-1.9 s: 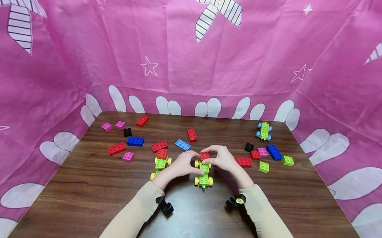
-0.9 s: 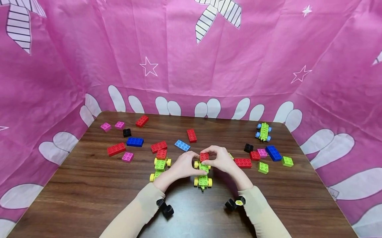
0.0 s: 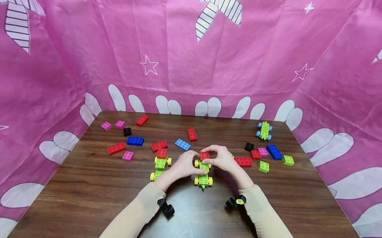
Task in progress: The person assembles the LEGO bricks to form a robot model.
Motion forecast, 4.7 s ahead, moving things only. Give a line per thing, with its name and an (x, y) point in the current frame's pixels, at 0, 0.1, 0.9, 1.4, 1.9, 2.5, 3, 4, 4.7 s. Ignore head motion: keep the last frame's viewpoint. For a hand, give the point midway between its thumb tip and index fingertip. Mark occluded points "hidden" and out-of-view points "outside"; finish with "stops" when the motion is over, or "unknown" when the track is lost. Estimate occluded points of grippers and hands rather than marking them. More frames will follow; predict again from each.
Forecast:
small red square brick: (205, 156) (204, 156) (205, 156) (205, 156) (207, 152) (212, 144) (215, 142) stops
green car base with yellow wheels: (204, 172) (204, 172) (204, 172) (204, 172) (206, 169) (210, 160) (213, 156) stops
left hand: (207, 165) (207, 165) (205, 167) (204, 171) (206, 167) (210, 160) (214, 160) stops
right hand: (206, 158) (206, 158) (208, 158) (208, 158) (210, 153) (217, 145) (219, 142) (220, 141) (221, 138)

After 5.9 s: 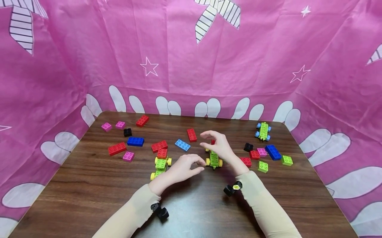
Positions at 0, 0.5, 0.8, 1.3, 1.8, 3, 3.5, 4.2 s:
light blue flat brick: (183, 145) (183, 145) (183, 145) (183, 145) (182, 144) (189, 143) (194, 146) (196, 153)
left hand: (208, 169) (206, 169) (204, 167) (201, 165) (195, 162) (190, 147) (192, 147) (196, 154)
right hand: (204, 140) (196, 144) (192, 146) (189, 146) (188, 147) (195, 145) (201, 149) (204, 155)

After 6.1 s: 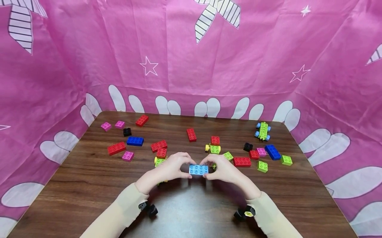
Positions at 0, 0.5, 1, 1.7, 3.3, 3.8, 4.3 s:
light blue flat brick: (199, 170) (198, 183) (196, 194) (194, 197) stops
left hand: (198, 173) (196, 187) (193, 199) (192, 201) (178, 145) (167, 138) (162, 142)
right hand: (205, 173) (204, 187) (203, 198) (202, 201) stops

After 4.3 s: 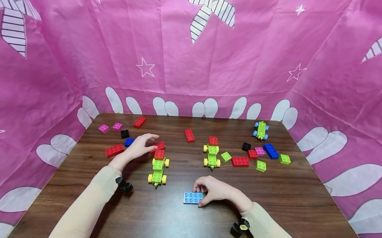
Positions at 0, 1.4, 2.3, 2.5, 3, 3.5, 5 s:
long red brick: (158, 147) (157, 146) (157, 141) (157, 137) (166, 138) (175, 157) (184, 194)
left hand: (160, 143) (160, 147) (161, 141) (162, 137) (171, 140) (183, 160) (190, 199)

